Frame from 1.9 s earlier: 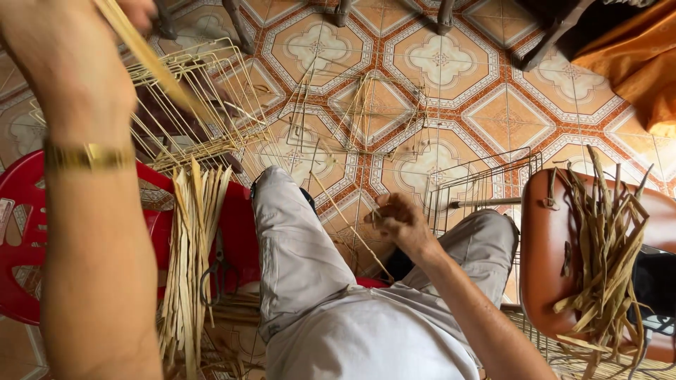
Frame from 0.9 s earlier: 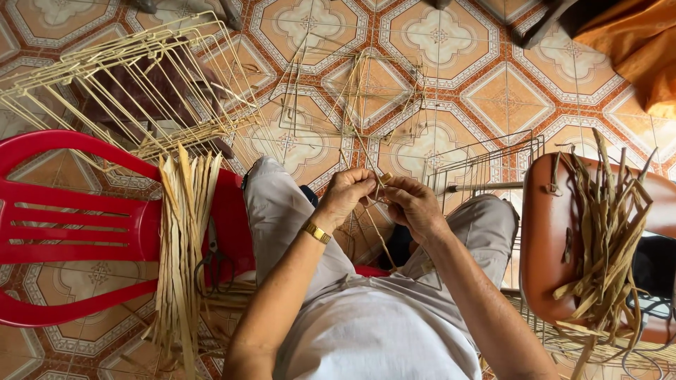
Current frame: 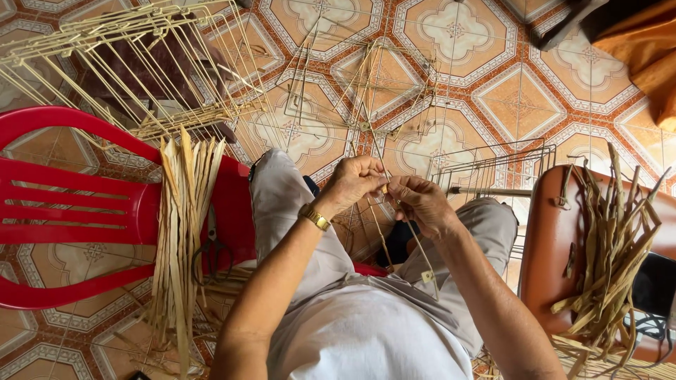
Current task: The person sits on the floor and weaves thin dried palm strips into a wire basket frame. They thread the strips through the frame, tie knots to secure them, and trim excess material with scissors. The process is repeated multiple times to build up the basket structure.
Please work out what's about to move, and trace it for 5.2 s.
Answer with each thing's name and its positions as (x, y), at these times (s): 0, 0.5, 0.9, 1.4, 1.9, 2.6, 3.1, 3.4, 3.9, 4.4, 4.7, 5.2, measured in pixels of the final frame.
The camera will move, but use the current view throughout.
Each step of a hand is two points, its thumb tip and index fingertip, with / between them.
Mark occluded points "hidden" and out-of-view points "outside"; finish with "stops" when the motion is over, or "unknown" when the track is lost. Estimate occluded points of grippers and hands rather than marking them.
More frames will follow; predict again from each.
cream wire basket frame: (389, 205) (387, 195) (389, 197) (386, 185) (387, 186) (383, 178) (382, 180) (381, 180) (387, 182) (389, 186) (391, 189) (399, 195)
dried palm strip: (387, 186) (385, 193) (395, 232) (410, 227) (407, 222) (409, 219) (404, 214) (401, 213) (401, 208) (397, 206) (394, 210) (358, 179)
left hand: (384, 180)/(384, 175) (390, 208)/(386, 210) (378, 199)/(378, 201) (388, 201)/(392, 197) (385, 200)/(392, 200) (387, 194)/(384, 200) (379, 197)/(388, 194) (383, 198)/(390, 197) (380, 189)/(377, 189) (384, 191)/(382, 187) (378, 188)/(380, 177) (312, 155)/(314, 147)
right hand: (395, 184)/(390, 187) (391, 185)/(390, 187) (390, 198)/(388, 194) (394, 194)/(392, 191) (387, 191)/(389, 186) (385, 180)/(383, 184) (384, 181)/(385, 183) (386, 193)/(382, 185) (393, 182)/(391, 181) (392, 180)/(392, 184) (396, 180)/(396, 183) (401, 180)/(401, 192)

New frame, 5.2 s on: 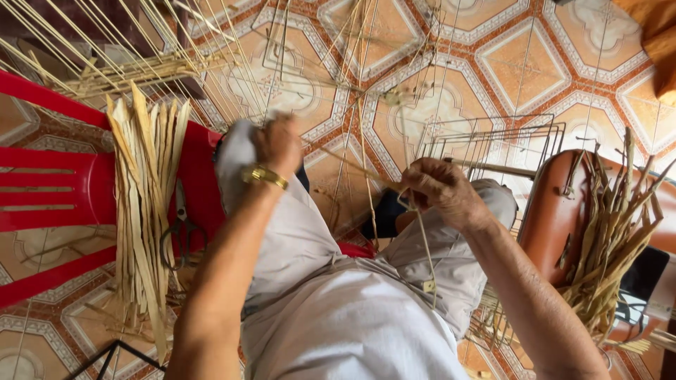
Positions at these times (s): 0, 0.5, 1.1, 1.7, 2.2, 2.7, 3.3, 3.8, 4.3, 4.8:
dried palm strip: (354, 167) (389, 141) (390, 118) (389, 138) (395, 141) (369, 78) (403, 167) (386, 181) (383, 178) (404, 172)
left hand: (299, 130)/(303, 121) (412, 163)/(412, 178) (400, 137)/(398, 152) (399, 153)/(397, 164) (409, 126)/(409, 137) (408, 193)/(404, 183) (401, 196)/(391, 190) (385, 188)/(380, 194) (389, 193)/(384, 198) (388, 193)/(386, 192)
right hand: (405, 175)/(404, 188) (431, 170)/(425, 176) (430, 179)/(413, 188) (413, 196)/(423, 173) (411, 197)/(408, 186) (414, 203)/(405, 187) (402, 194)/(407, 196) (396, 191)/(403, 194) (396, 197)/(406, 203) (397, 197)/(406, 200)

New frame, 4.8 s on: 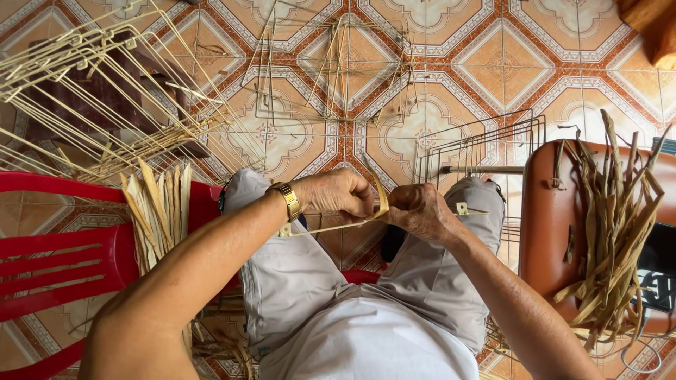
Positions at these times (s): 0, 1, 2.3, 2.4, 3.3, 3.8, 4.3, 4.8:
dried palm strip: (380, 192) (351, 179) (373, 194) (308, 201) (366, 224) (368, 230) (376, 254) (387, 290)
left hand: (369, 213)/(368, 213) (330, 145)/(327, 152) (375, 186)/(376, 189) (367, 230)/(357, 240) (368, 218)/(368, 203) (352, 226)/(350, 223) (386, 310)/(365, 306) (361, 225)/(363, 226)
right hand: (377, 216)/(388, 217) (381, 213)/(382, 216) (383, 210)/(377, 208) (383, 206)/(377, 206) (373, 218)/(374, 207) (374, 217)/(372, 213) (372, 213)/(373, 207) (375, 218)/(376, 212)

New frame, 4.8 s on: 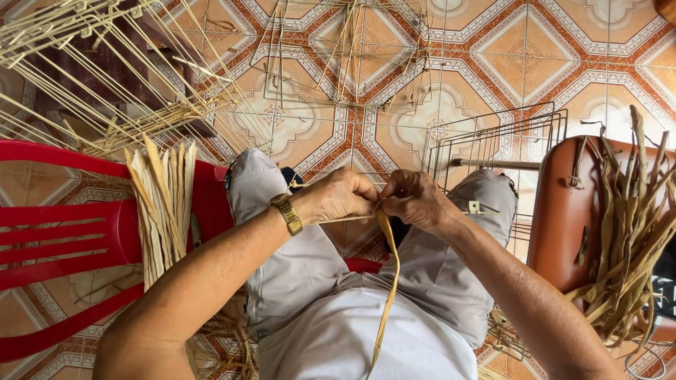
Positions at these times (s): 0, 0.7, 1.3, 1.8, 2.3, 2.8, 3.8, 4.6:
cream wire basket frame: (380, 205) (383, 204) (389, 205) (387, 201) (382, 203) (381, 199) (366, 190) (366, 194)
dried palm strip: (395, 280) (406, 244) (406, 231) (398, 222) (364, 181) (367, 189) (336, 159) (352, 168)
left hand: (372, 213)/(374, 214) (376, 213)/(377, 210) (384, 206)/(378, 207) (379, 190)/(377, 188) (352, 182)/(353, 182) (372, 194)/(359, 190) (340, 169)/(341, 157) (344, 195)/(341, 184)
right hand: (386, 206)/(388, 200) (385, 209)/(395, 200) (390, 208)/(396, 200) (391, 203)/(398, 199) (389, 202)/(383, 193) (386, 193)/(379, 192) (376, 177)/(369, 173) (376, 177)/(371, 177)

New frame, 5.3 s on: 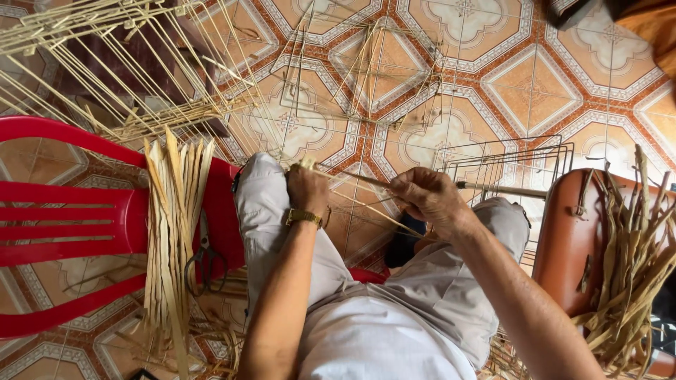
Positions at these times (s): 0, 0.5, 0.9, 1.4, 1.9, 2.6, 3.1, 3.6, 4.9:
dried palm strip: (349, 175) (339, 142) (348, 186) (393, 230) (389, 188) (391, 195) (394, 195) (392, 195) (352, 169)
left hand: (316, 168)/(312, 165) (369, 220)/(368, 208) (387, 187)/(379, 194) (380, 210)/(385, 204) (385, 194)/(389, 194) (385, 202)/(391, 195) (382, 188)/(379, 189) (385, 201)/(390, 191) (318, 170)/(316, 158)
right hand: (394, 179)/(392, 187) (401, 175)/(396, 181) (401, 175)/(392, 177) (396, 185)/(391, 185) (394, 185)/(392, 179) (399, 193)/(401, 193) (405, 187)/(401, 192) (405, 192)/(402, 195) (396, 183)/(391, 193)

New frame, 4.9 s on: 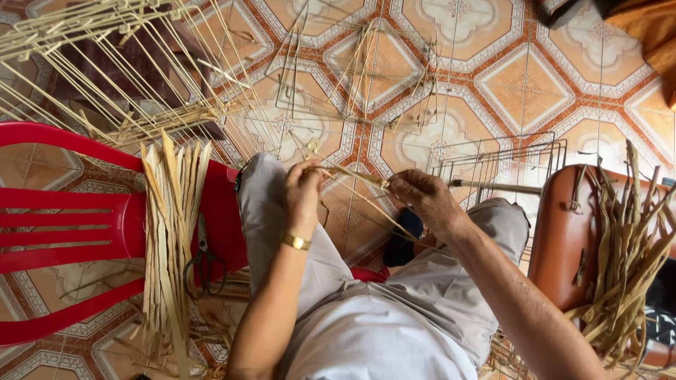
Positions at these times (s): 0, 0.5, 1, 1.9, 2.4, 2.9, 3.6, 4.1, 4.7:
dried palm strip: (351, 173) (379, 179) (380, 187) (381, 189) (385, 196) (382, 192) (397, 215) (395, 206) (395, 206)
left hand: (317, 174)/(315, 163) (384, 192)/(391, 183) (373, 196)/(373, 194) (377, 182)/(380, 181) (387, 213)/(386, 203) (375, 203)/(383, 201) (380, 198)/(383, 192) (379, 195)/(385, 189) (365, 188)/(361, 183)
right hand: (395, 185)/(390, 195) (392, 187)/(384, 190) (395, 178)/(388, 181) (392, 185)/(386, 193) (406, 184)/(391, 182) (392, 188)/(386, 191) (390, 194)/(393, 193) (406, 183)/(396, 188) (399, 182)/(391, 187)

